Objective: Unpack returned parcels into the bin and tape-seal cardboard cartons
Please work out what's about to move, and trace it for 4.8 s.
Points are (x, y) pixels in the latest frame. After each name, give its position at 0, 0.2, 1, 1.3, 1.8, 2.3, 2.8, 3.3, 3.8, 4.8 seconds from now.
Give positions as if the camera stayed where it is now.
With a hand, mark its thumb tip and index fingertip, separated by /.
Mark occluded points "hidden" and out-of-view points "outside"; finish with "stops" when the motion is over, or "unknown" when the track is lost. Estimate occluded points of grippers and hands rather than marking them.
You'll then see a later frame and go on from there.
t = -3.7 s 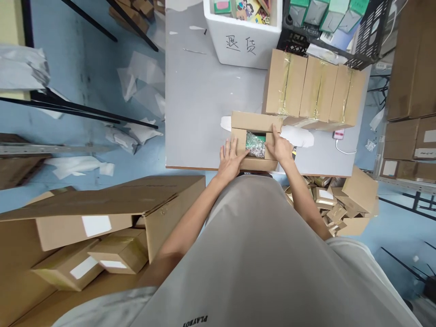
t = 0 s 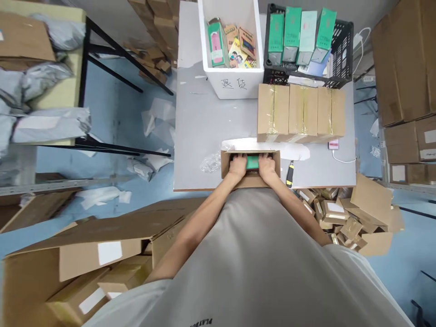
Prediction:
green product box with pink picture: (252, 163) (249, 153) (244, 146) (249, 149) (235, 157) (239, 164) (249, 163) (265, 165) (274, 161) (275, 158)
left hand: (243, 167)/(247, 156) (239, 167)/(240, 151) unknown
right hand: (265, 161)/(261, 156) (265, 158)/(261, 141) (247, 145)/(256, 125) (253, 127)/(255, 114) (237, 135)/(250, 116) (243, 143)/(253, 127) (256, 147)/(268, 131) (274, 148)/(279, 134) (282, 145)/(289, 130) (283, 144)/(291, 127)

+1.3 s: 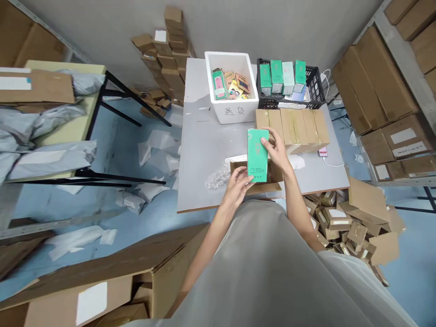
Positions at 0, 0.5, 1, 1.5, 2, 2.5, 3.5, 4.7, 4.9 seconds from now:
green product box with pink picture: (258, 155) (248, 162) (251, 168) (259, 167) (271, 168) (278, 163) (279, 161) (268, 160) (271, 161)
left hand: (252, 176)/(245, 169) (250, 184)/(239, 175) (243, 189)/(239, 180) (254, 191)/(242, 180) (264, 191)/(260, 182) (272, 186)/(262, 175) (269, 181)/(263, 173) (269, 185)/(257, 173) (269, 186)/(258, 171)
right hand: (260, 137)/(259, 128) (248, 144)/(256, 131) (254, 149)/(259, 138) (264, 153)/(270, 141) (277, 153)/(279, 143) (283, 149)/(286, 139) (284, 148)/(287, 136) (282, 144)/(280, 137) (279, 143)/(279, 137)

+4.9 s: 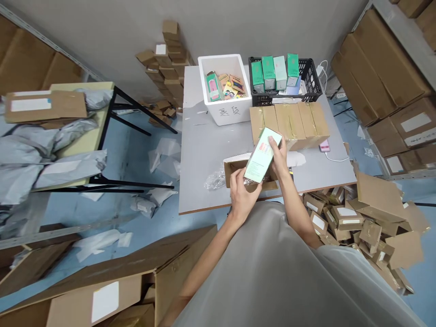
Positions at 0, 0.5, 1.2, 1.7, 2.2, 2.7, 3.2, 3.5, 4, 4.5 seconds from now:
green product box with pink picture: (262, 156) (258, 155) (262, 160) (254, 170) (257, 170) (261, 162) (262, 153) (258, 164) (251, 158) (249, 157)
left hand: (261, 182)/(248, 168) (247, 177)/(243, 173) (252, 180)/(251, 178) (241, 169)/(245, 170) unknown
right hand: (269, 137)/(271, 131) (272, 136)/(272, 133) (269, 140)/(268, 132) (258, 183)/(257, 173) (262, 185)/(263, 175) (264, 146)/(261, 152) (259, 161)/(245, 166) (268, 150)/(263, 152) (261, 145)/(260, 139) (246, 145)/(256, 131)

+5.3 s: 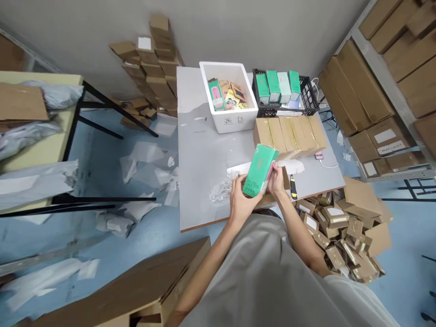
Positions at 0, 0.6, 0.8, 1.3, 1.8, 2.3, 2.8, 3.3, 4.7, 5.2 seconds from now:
brown cardboard carton: (264, 186) (264, 186) (264, 186) (264, 186) (265, 185) (265, 186) (264, 184) (264, 184) (277, 199) (322, 223)
clear bubble wrap piece: (220, 190) (220, 190) (220, 190) (228, 179) (233, 181) (218, 175) (267, 182) (260, 181) (293, 195) (331, 230)
green product box with pink picture: (260, 171) (244, 127) (237, 89) (229, 100) stops
left hand: (261, 190)/(249, 176) (246, 130)/(239, 128) (238, 93)/(232, 91) (223, 166)/(216, 162) (237, 190)/(228, 180) (220, 181)/(219, 180) (263, 187)/(265, 184) (259, 190)/(262, 181) unknown
right hand: (273, 164)/(265, 161) (254, 133)/(249, 128) (245, 93)/(240, 91) (252, 140)/(252, 141) (261, 168)/(259, 168) (271, 178)/(268, 177) (275, 184)/(271, 174) (269, 186)/(263, 183) (322, 201)/(310, 199) unknown

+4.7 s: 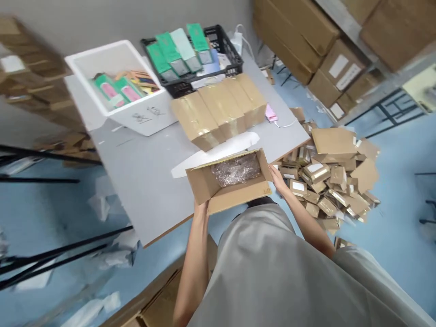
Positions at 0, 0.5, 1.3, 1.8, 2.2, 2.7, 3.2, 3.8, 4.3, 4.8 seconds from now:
brown cardboard carton: (230, 180) (291, 184) (366, 171) stops
clear bubble wrap piece: (236, 170) (308, 194) hidden hidden hidden hidden hidden hidden hidden hidden
taped brown cardboard carton: (196, 119) (196, 119) (196, 119) (196, 119) (196, 119) (196, 119) (194, 118) (188, 144) (183, 163) (185, 164)

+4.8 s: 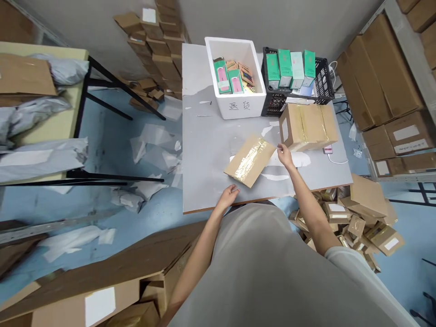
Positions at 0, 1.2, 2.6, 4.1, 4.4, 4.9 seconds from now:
taped brown cardboard carton: (250, 161) (255, 167) (259, 177) (252, 176) (253, 177) (252, 171)
left hand: (241, 189)/(239, 183) (240, 188)/(239, 182) (236, 183)/(235, 183) (229, 186)/(233, 189) (236, 198)/(234, 195) (228, 178)/(226, 178)
right hand: (276, 148)/(275, 145) (275, 181)/(274, 176) (283, 172)/(281, 172) (279, 174)/(274, 177) (277, 189)/(276, 186) (276, 168)/(274, 170)

